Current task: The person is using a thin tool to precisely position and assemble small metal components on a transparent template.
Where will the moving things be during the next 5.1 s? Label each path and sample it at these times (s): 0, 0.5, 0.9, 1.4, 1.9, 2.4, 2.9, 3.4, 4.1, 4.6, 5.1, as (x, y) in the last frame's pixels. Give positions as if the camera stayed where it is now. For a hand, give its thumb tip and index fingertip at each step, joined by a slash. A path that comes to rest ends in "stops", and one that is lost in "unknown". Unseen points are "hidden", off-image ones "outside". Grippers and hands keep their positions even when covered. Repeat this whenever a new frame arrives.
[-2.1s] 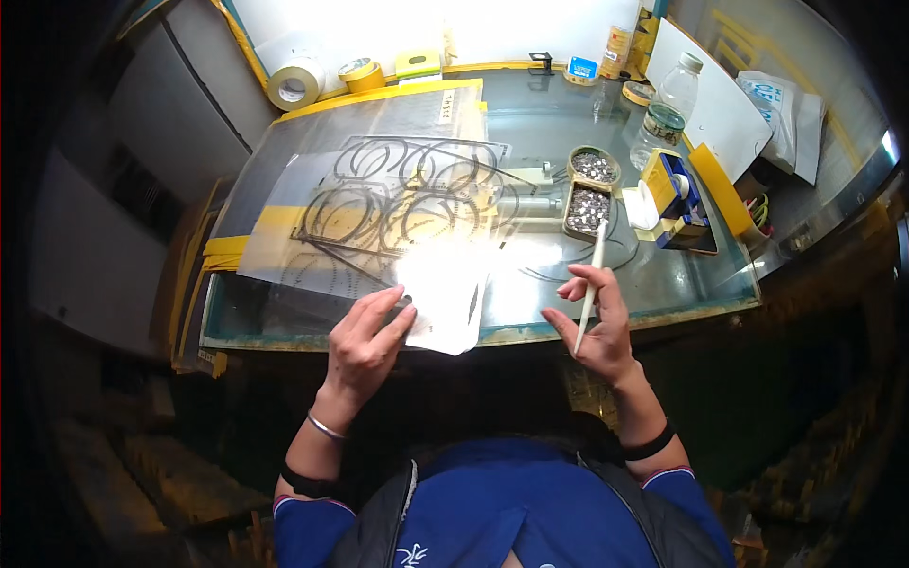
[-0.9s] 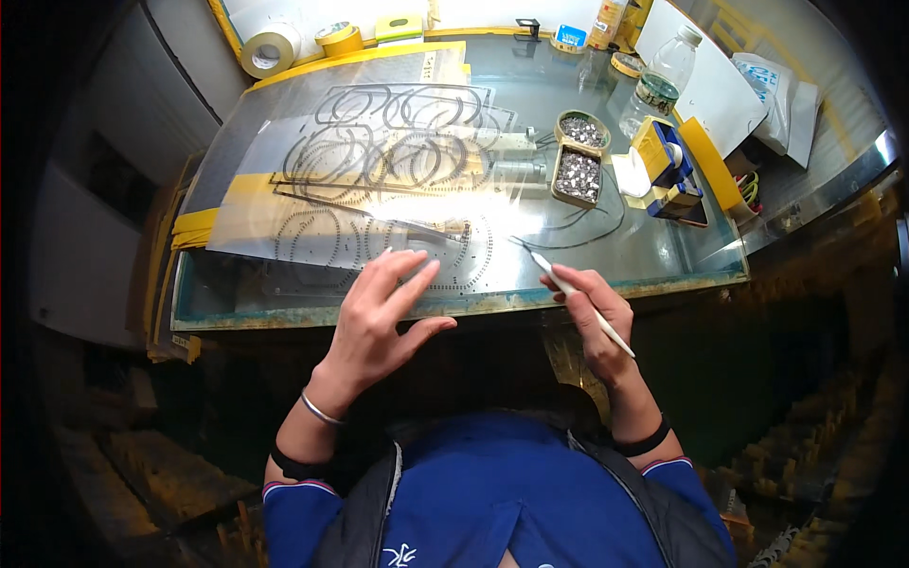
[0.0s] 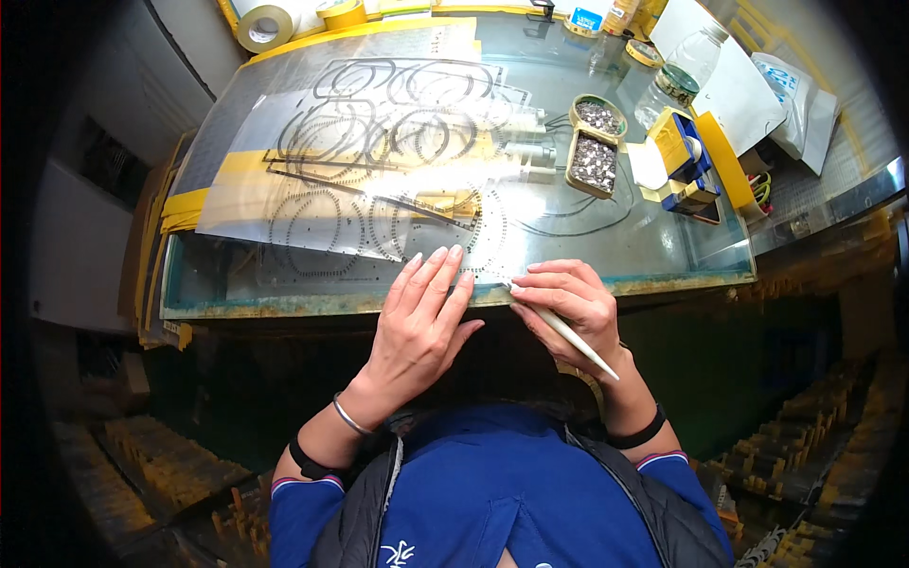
white craft knife: (565, 331) (564, 328) (554, 330) (550, 343) (550, 300) (532, 293) (572, 304) (568, 307) (576, 303) (570, 308) (569, 310)
left hand: (472, 324)/(469, 271) (468, 320)/(475, 273) (469, 316)/(476, 275) (476, 317)/(475, 281) (479, 288)/(472, 268) (481, 267)/(475, 265) (481, 259)/(489, 266) (489, 267)/(494, 269) (500, 275)/(509, 256) (503, 280)/(507, 265) (504, 283)/(506, 270)
right hand: (521, 306)/(521, 290) (519, 307)/(520, 296) (516, 308)/(519, 301) (510, 302)/(513, 302) (509, 260)/(508, 238) (503, 266)/(506, 260) (505, 275)/(512, 252) (511, 276)/(524, 253) (516, 276)/(543, 256) (512, 279)/(539, 264) (512, 284)/(538, 273)

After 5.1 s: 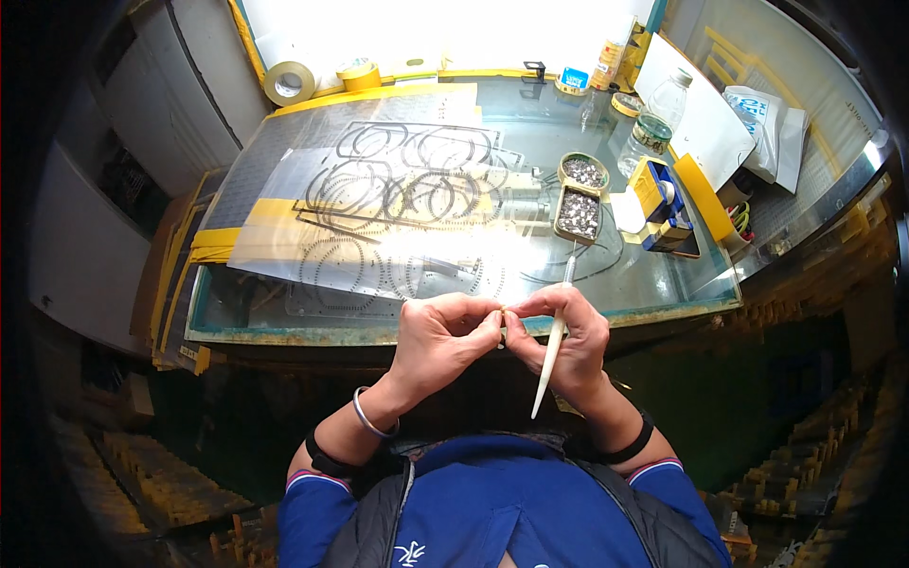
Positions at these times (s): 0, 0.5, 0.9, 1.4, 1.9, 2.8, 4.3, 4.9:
white craft knife: (555, 338) (557, 340) (612, 315) (613, 303) (610, 304) stops
left hand: (500, 318)/(502, 308) (495, 315)/(506, 310) (486, 300)/(497, 303) (567, 206)/(560, 203) (564, 210)/(570, 204) stops
right hand: (506, 318)/(527, 307) (506, 322)/(526, 312) (574, 281)/(591, 274) (590, 275)/(604, 272) (590, 275)/(604, 275) stops

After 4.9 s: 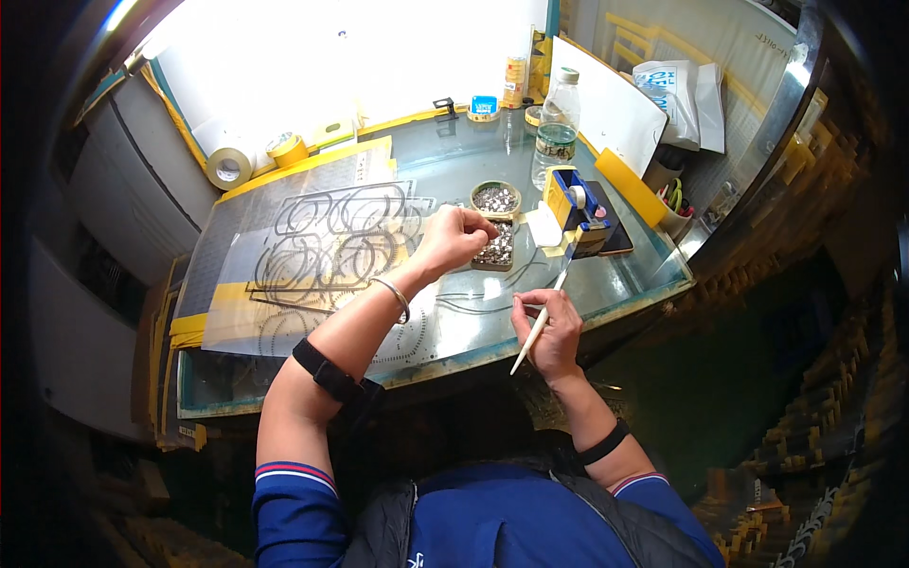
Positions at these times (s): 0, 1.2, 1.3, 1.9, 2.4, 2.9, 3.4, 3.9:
white craft knife: (540, 324) (686, 340) (683, 339) (641, 344) (501, 385) (496, 391) (490, 396) (476, 410)
left hand: (482, 234)/(490, 233) (377, 393)/(370, 359) (376, 390)/(369, 363) (360, 336)/(355, 323) (425, 392)/(416, 360) stops
right hand: (516, 302)/(526, 299) (682, 310)/(690, 315) (681, 313)/(689, 317) (644, 317)/(628, 288) (465, 371)/(457, 362) (461, 375)/(455, 367) (458, 379)/(451, 371) (451, 385)/(445, 378)

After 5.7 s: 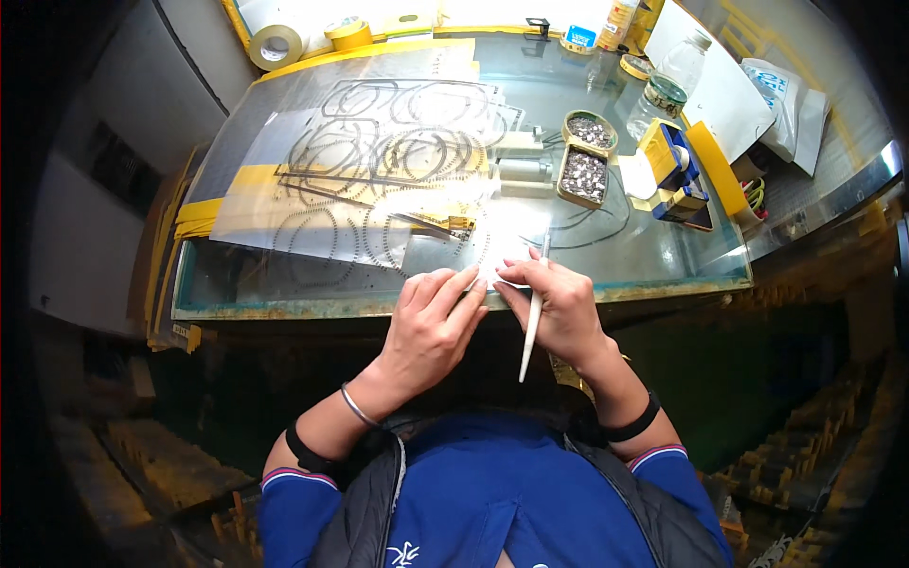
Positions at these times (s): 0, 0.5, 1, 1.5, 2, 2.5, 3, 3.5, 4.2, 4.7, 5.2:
white craft knife: (535, 312) (525, 306) (535, 299) (543, 290) (538, 287) (593, 288) (699, 321) (727, 330) (673, 311) (570, 235) (552, 271)
transparent template with dotted circles: (389, 195) (389, 195) (389, 195) (389, 195) (389, 195) (389, 195) (389, 195) (389, 195) (388, 192) (410, 226) (442, 179)
left hand: (478, 308)/(481, 283) (481, 306)/(482, 282) (483, 300)/(483, 287) (484, 280)/(482, 280) (487, 282)/(492, 274) (521, 216)/(522, 203) (558, 167)/(566, 157) (449, 305)/(446, 208) (473, 322)/(485, 276) (402, 333)/(414, 333) (340, 292)/(351, 261)
right hand: (502, 286)/(506, 273) (499, 283)/(503, 277) (506, 279)/(523, 281) (529, 271)/(537, 267) (521, 270)/(532, 265) (566, 259)/(579, 259) (696, 290)/(701, 290) (729, 310)/(735, 317) (685, 273)/(690, 270) (545, 213)/(546, 196) (522, 256)/(539, 213)

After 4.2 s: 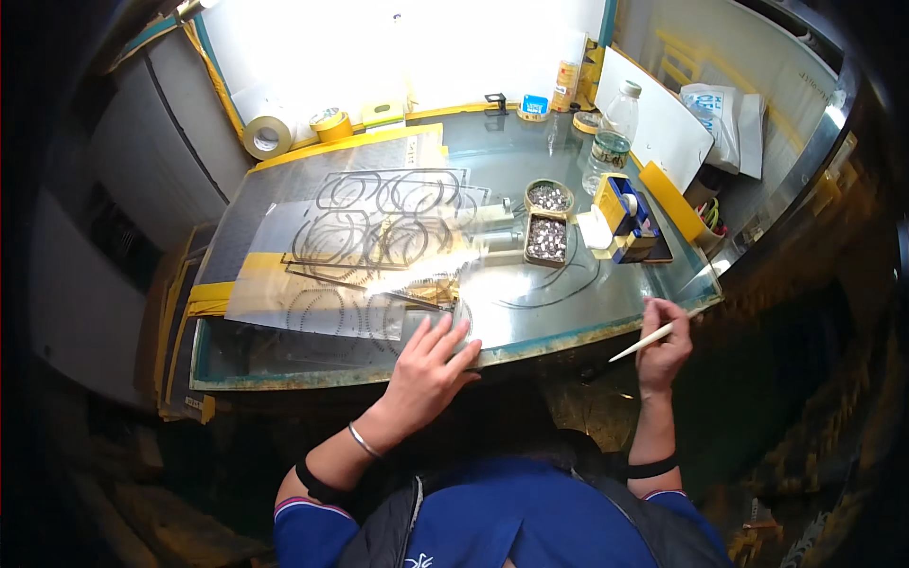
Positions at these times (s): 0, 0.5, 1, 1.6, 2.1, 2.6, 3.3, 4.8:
white craft knife: (646, 341) (542, 293) (530, 327) (551, 386) (537, 382) (534, 383) (535, 382) (531, 350)
transparent template with dotted circles: (384, 274) (405, 303) (428, 259) (411, 264) stops
left hand: (468, 380)/(473, 338) (407, 392)/(418, 390) (351, 362)/(358, 335) (459, 391)/(460, 351) (458, 390)/(460, 354) (457, 383)/(459, 361) (468, 383)/(460, 359) (467, 359)/(463, 348)
right hand: (651, 305)/(656, 301) (517, 278)/(518, 262) (503, 317)/(513, 278) (511, 371)/(503, 354) (501, 371)/(496, 359) (500, 368)/(494, 360) (499, 368)/(495, 358) (500, 327)/(494, 315)

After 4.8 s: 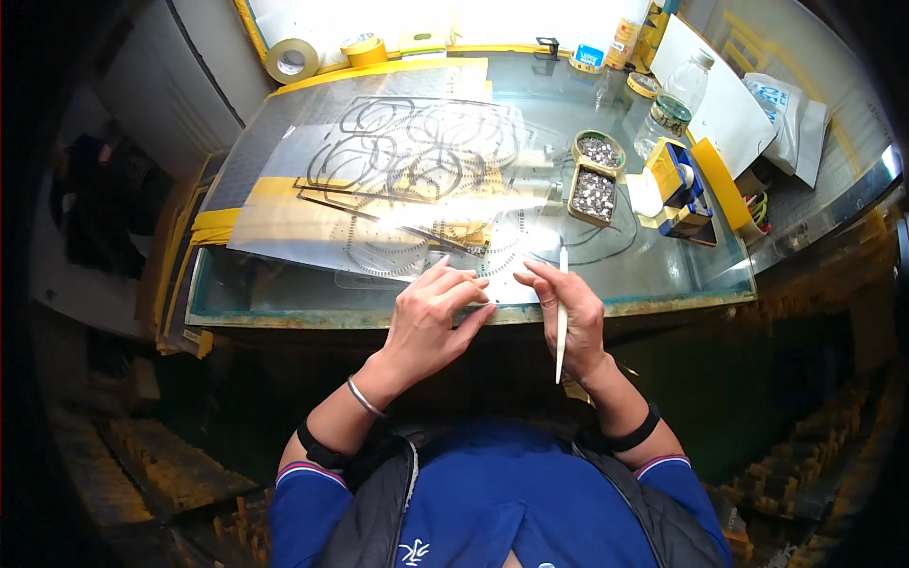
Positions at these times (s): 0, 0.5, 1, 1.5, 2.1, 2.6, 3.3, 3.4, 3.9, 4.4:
white craft knife: (561, 315) (551, 322) (555, 303) (590, 304) (584, 316) (593, 322) (584, 330) (582, 331) stops
left hand: (488, 314)/(485, 301) (507, 300)/(505, 287) (511, 279)/(504, 273) (526, 282)/(525, 276) (515, 292)/(518, 281) (515, 302)/(521, 288) (519, 310)/(527, 293) (518, 311)/(525, 293) stops
right hand: (531, 284)/(526, 269) (515, 302)/(522, 270) (517, 290)/(526, 272) (542, 283)/(552, 259) (532, 292)/(549, 268) (535, 298)/(559, 280) (531, 308)/(554, 293) (530, 310)/(551, 295) (530, 310)/(549, 302) (529, 311)/(546, 307)

